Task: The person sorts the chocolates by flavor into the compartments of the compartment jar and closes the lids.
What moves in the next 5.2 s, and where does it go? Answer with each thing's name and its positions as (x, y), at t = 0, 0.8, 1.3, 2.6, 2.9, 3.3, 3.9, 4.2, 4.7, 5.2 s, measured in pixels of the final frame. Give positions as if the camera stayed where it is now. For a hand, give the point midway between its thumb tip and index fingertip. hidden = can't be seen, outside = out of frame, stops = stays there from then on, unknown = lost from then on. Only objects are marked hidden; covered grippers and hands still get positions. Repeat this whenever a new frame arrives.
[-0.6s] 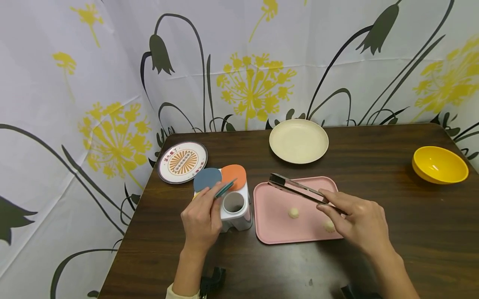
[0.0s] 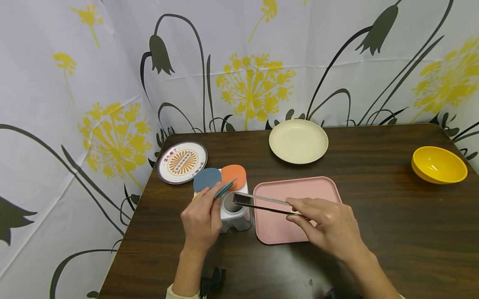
metal tongs: (275, 206) (268, 206) (272, 206) (366, 204) (391, 210) (399, 214) (401, 215) stops
right hand: (279, 208) (269, 209) (274, 209) (357, 210) (379, 212) (387, 215) (388, 214) (389, 215) (394, 208) (352, 195)

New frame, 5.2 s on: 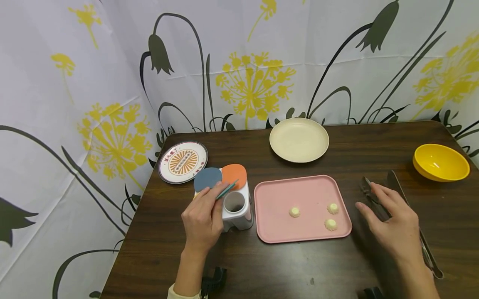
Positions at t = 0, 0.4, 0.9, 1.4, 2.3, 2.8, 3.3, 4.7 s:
left hand: (215, 189) (216, 190) (216, 190) (217, 191) (224, 199) stops
right hand: (353, 194) (298, 192) (250, 193) (233, 195) (230, 205) (230, 210) stops

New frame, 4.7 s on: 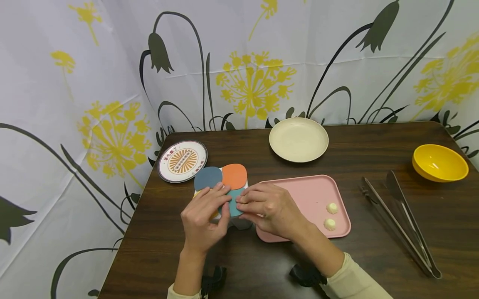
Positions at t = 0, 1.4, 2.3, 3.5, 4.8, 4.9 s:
left hand: (220, 198) (221, 214) (226, 207) (227, 202) (217, 194) (217, 194)
right hand: (229, 208) (232, 203) (233, 209) (233, 205) (277, 195) (294, 193)

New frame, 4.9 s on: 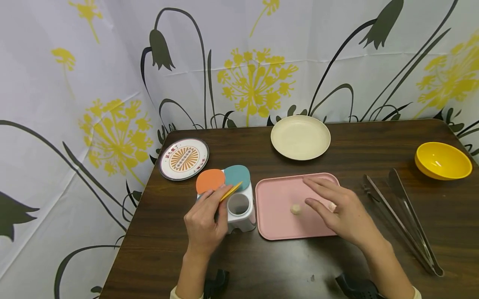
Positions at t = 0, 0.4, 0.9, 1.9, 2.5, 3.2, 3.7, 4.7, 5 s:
metal tongs: (405, 217) (405, 217) (405, 217) (402, 208) (368, 215) (362, 214) (357, 209) (288, 205) (273, 209)
round white chocolate: (334, 206) (334, 206) (334, 206) (334, 206) (334, 206) (334, 205) (330, 199) (258, 201) (242, 206)
right hand: (296, 191) (369, 187) (393, 204) (391, 206) (360, 218) (355, 216) (353, 213) (292, 208) (276, 211)

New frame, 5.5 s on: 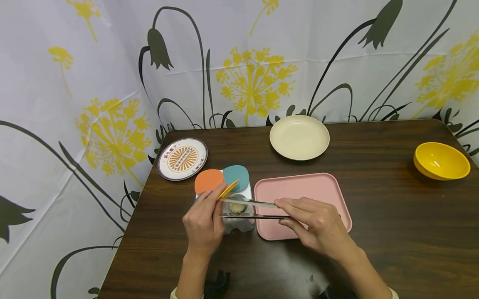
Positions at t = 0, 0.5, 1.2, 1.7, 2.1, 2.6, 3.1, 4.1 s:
metal tongs: (268, 211) (269, 211) (283, 208) (311, 206) (323, 213) (325, 214) (327, 214) (329, 210)
right hand: (268, 211) (270, 211) (281, 209) (304, 208) (313, 214) (317, 216) (319, 214) (322, 211)

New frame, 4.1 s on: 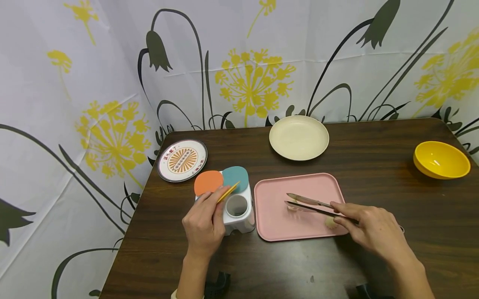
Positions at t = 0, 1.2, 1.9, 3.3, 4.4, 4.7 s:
metal tongs: (329, 210) (316, 203) (282, 206) (284, 207) (356, 221) (368, 227)
round white chocolate: (293, 202) (273, 195) (239, 205) (238, 213) stops
right hand: (322, 212) (314, 207) (283, 208) (281, 208) (349, 223) (361, 228)

